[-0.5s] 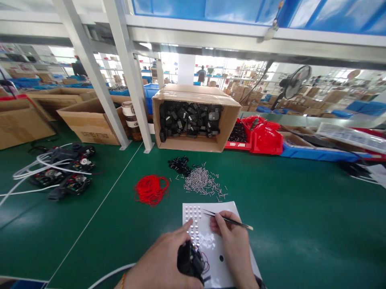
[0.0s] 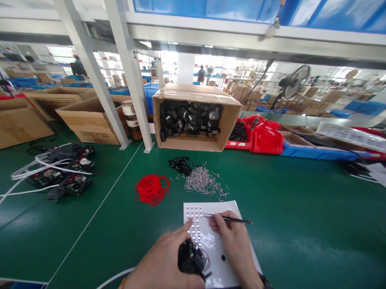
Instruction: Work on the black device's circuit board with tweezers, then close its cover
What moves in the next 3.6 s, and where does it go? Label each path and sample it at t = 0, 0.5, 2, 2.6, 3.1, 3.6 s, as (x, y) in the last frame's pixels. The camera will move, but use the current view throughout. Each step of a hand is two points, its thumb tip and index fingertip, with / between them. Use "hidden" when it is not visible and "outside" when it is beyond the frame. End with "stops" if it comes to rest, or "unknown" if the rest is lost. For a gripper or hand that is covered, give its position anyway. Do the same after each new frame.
black device with circuit board and white cable: (192, 259) (192, 258) (194, 229) stops
dark metal tweezers: (228, 218) (228, 218) (232, 240) (231, 232) stops
left hand: outside/(199, 228) outside/(203, 228) (199, 252)/(190, 212) (200, 252)/(191, 211) (199, 250)/(190, 211) (196, 247)/(181, 205)
right hand: (214, 212)/(214, 218) (214, 212)/(214, 218) (222, 234)/(221, 235) (217, 229)/(217, 231) (215, 229)/(216, 231) (214, 229)/(213, 229)

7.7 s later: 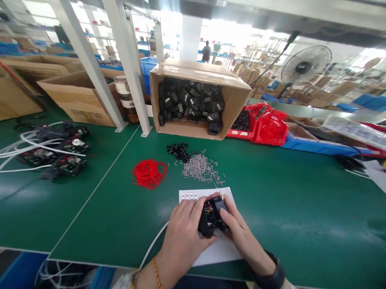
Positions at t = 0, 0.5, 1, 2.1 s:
black device with circuit board and white cable: (208, 218) (203, 220) (189, 228) (186, 229)
dark metal tweezers: hidden (212, 201) (210, 224) (205, 234)
black plastic cover: (221, 213) (209, 212) (195, 225) (192, 227)
left hand: (211, 237)/(207, 200) (213, 229)/(206, 200) (184, 214)/(190, 208) (192, 233)/(193, 208)
right hand: (219, 208)/(211, 197) (205, 213)/(207, 198) (189, 235)/(196, 213) (183, 239)/(187, 227)

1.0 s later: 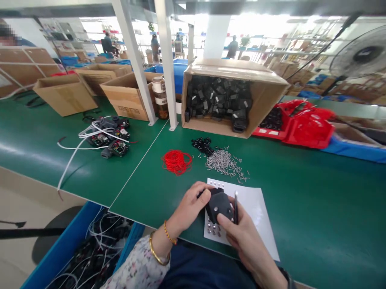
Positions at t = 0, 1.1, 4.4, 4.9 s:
dark metal tweezers: (236, 208) (231, 215) (352, 256) (264, 224)
black plastic cover: (221, 206) (217, 208) (277, 208) (277, 208)
left hand: (214, 193)/(217, 191) (220, 208)/(219, 192) (218, 227)/(218, 194) (222, 229)/(219, 194)
right hand: (217, 211)/(220, 198) (211, 213)/(212, 208) (329, 240)/(310, 232) (245, 215)/(241, 215)

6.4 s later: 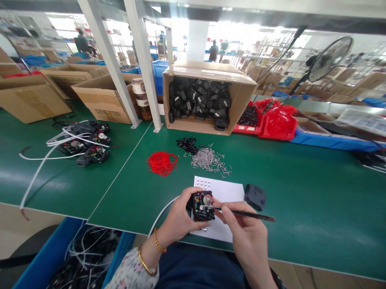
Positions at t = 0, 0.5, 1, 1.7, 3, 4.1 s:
black device with circuit board and white cable: (202, 206) (202, 205) (201, 205) (202, 204) (201, 202) (216, 206)
dark metal tweezers: (241, 213) (241, 209) (238, 209) (238, 206) (266, 206) (242, 187)
black plastic cover: (255, 197) (255, 197) (255, 197) (255, 197) (255, 197) (237, 203)
left hand: (208, 225)/(203, 191) (208, 225)/(203, 191) (208, 225)/(203, 191) (208, 225)/(203, 191) (207, 221)/(202, 188) (218, 223)/(216, 192)
right hand: (224, 208)/(222, 208) (230, 206)/(227, 205) (223, 207)/(219, 206) (222, 204)/(219, 204) (255, 201)/(249, 200) (241, 193)/(232, 187)

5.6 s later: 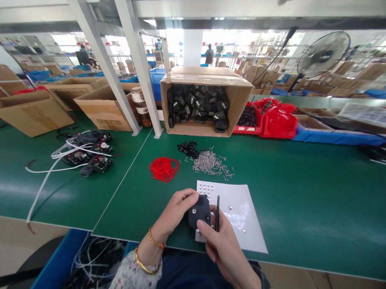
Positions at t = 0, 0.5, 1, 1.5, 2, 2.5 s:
black device with circuit board and white cable: (198, 212) (199, 212) (211, 195) (193, 200) stops
dark metal tweezers: (217, 214) (217, 215) (234, 202) (214, 203) (213, 205) (217, 205)
black plastic cover: (200, 212) (200, 212) (215, 196) (196, 200) stops
left hand: (200, 194)/(204, 201) (201, 192)/(205, 202) (198, 192)/(197, 175) (184, 229)/(175, 182) (197, 218)/(194, 189) (199, 219)/(194, 190)
right hand: (198, 217)/(201, 210) (199, 220)/(202, 211) (217, 202)/(215, 194) (196, 209)/(197, 200) (194, 208)/(199, 203) (195, 216)/(205, 190)

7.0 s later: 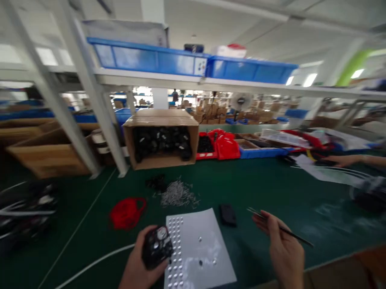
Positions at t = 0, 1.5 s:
dark metal tweezers: (280, 227) (189, 234)
right hand: (267, 219)/(260, 215) (168, 242)/(163, 242)

